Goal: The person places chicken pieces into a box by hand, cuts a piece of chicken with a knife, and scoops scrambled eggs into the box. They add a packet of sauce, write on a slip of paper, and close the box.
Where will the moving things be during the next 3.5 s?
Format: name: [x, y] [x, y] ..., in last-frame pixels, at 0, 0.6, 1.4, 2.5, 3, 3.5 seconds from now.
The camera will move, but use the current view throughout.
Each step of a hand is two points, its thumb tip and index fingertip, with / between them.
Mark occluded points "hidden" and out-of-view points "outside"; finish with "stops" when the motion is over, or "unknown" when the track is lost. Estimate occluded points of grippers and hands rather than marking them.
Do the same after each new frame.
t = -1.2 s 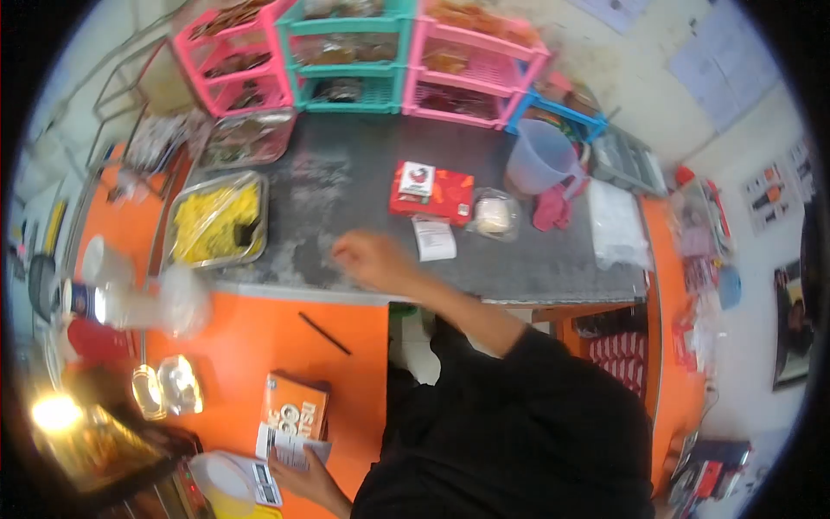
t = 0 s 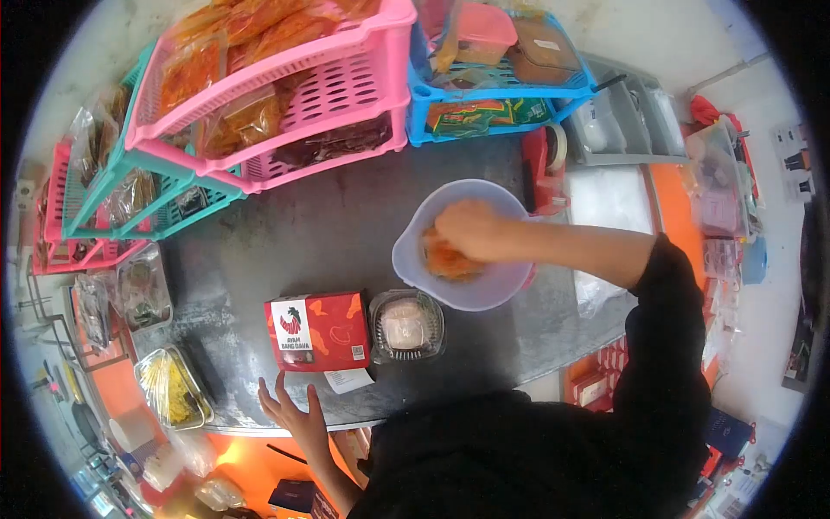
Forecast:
red cardboard meal box: [318, 332] [318, 332] [318, 332] [312, 342] [311, 341] [305, 354]
orange sauce packet: [449, 256] [454, 259] [483, 253] [465, 283] [383, 327] [330, 353]
left hand: [309, 387]/[281, 371] [292, 404]/[266, 389] [306, 408]/[273, 394] [244, 320]/[208, 309] [242, 328]/[248, 322] [244, 357]/[240, 342]
right hand: [451, 240]/[455, 234] [483, 230]/[484, 223] [494, 245]/[487, 227] [487, 260]/[487, 251] [299, 358]/[280, 344] [331, 333]/[327, 314]

